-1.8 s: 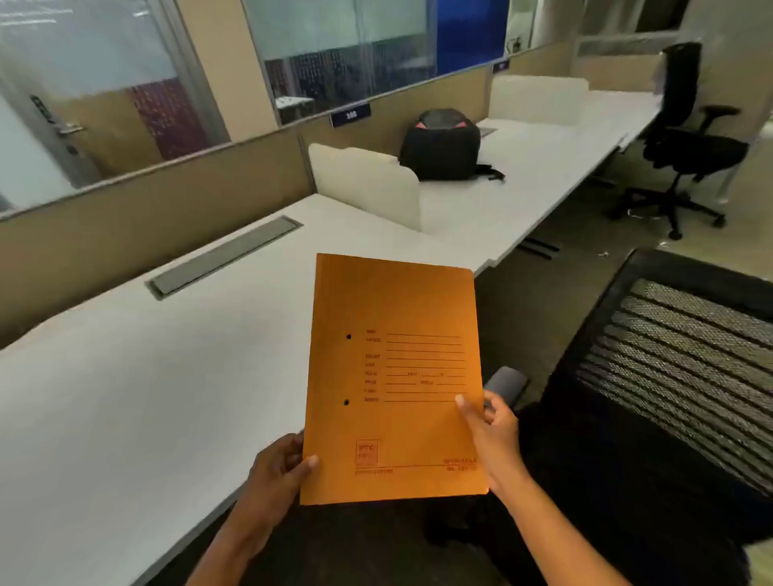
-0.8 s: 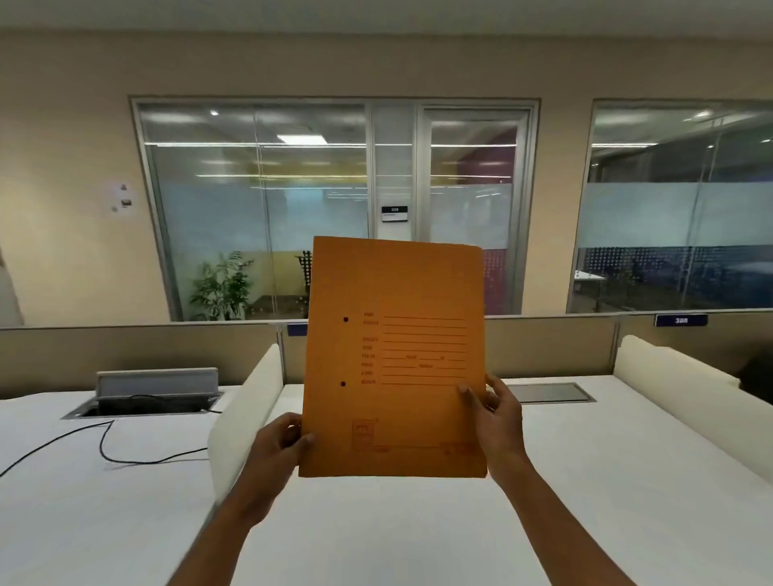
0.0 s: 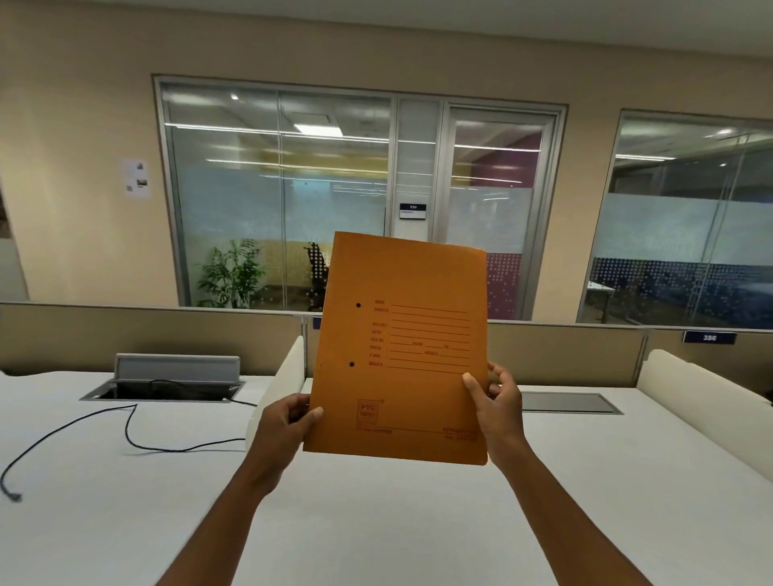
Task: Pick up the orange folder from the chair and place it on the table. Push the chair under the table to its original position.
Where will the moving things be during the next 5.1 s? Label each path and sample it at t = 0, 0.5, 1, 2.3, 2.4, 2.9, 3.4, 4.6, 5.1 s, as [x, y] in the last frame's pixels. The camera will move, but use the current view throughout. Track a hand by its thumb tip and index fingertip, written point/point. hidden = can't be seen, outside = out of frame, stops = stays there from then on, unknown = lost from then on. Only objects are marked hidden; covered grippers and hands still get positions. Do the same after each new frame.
orange folder: [402, 349] [385, 368] [364, 388] [339, 406] stops
left hand: [319, 407]/[319, 397] [327, 396]/[326, 393] [320, 406]/[323, 405] [305, 422]/[297, 424] [308, 417]/[297, 415] [320, 426]/[312, 419] [328, 451]/[331, 457] outside outside
right hand: [468, 370]/[486, 361] [433, 377]/[447, 373] [398, 391]/[407, 389] [368, 413]/[376, 409] [368, 410]/[375, 405] [377, 409]/[383, 404] [400, 431]/[401, 427] outside outside

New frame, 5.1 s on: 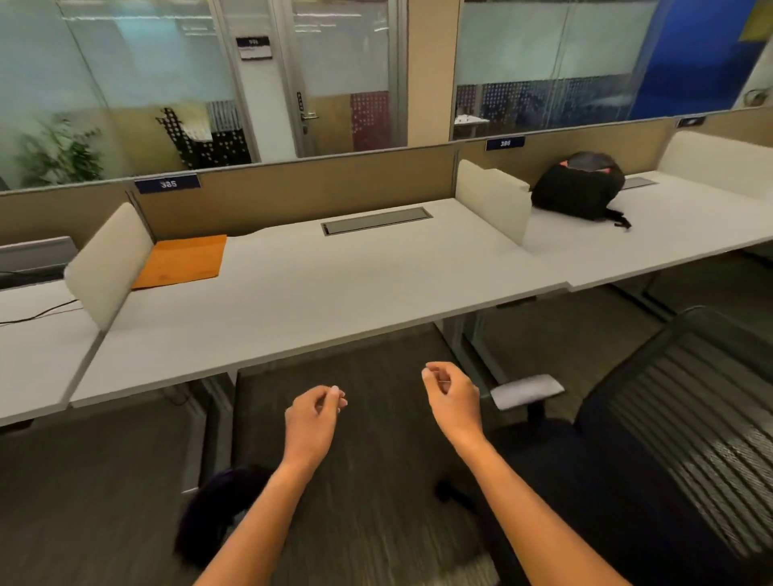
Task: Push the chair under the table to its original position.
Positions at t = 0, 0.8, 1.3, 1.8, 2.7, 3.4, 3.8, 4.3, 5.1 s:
black mesh-back office chair with grey armrests: [622, 465] [622, 465] [622, 465] [601, 435] [589, 454] [543, 471] [483, 505] [424, 523] [411, 513]
left hand: [336, 390]/[346, 401] [524, 504]/[535, 515] outside outside outside outside/[769, 481] [684, 554]/[645, 515] outside outside
right hand: [427, 370]/[426, 365] [715, 499]/[705, 487] outside outside outside outside [713, 533]/[739, 499] [618, 525]/[608, 522] [550, 537]/[583, 551]

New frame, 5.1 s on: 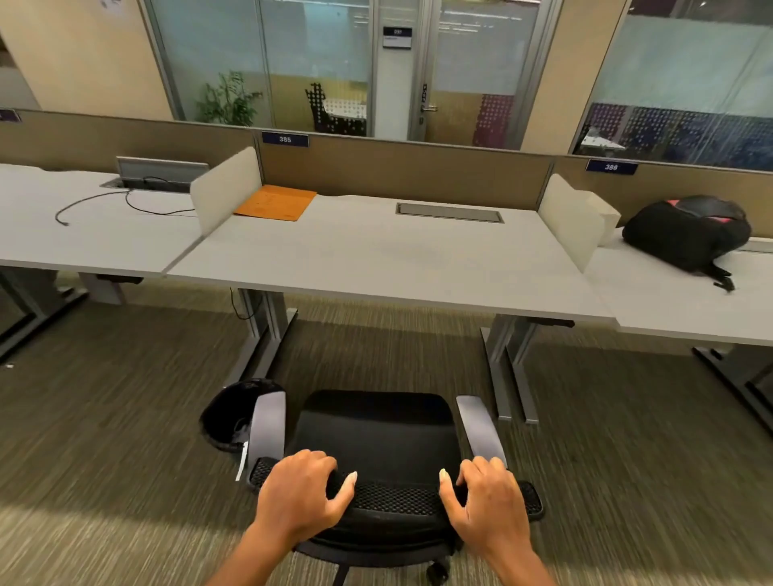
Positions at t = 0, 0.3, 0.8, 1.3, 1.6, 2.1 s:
black mesh-back office chair with grey armrests: [380, 471] [382, 443] [405, 366] [421, 331] [423, 319] [426, 306]
left hand: [356, 477]/[324, 492] [363, 434]/[333, 450] [380, 358]/[360, 371] [394, 314]/[380, 328] [398, 302]/[389, 308] [404, 282]/[395, 284]
right hand: [441, 479]/[464, 501] [442, 438]/[459, 459] [443, 361]/[458, 374] [450, 316]/[461, 328] [453, 302]/[464, 311] [457, 286]/[466, 292]

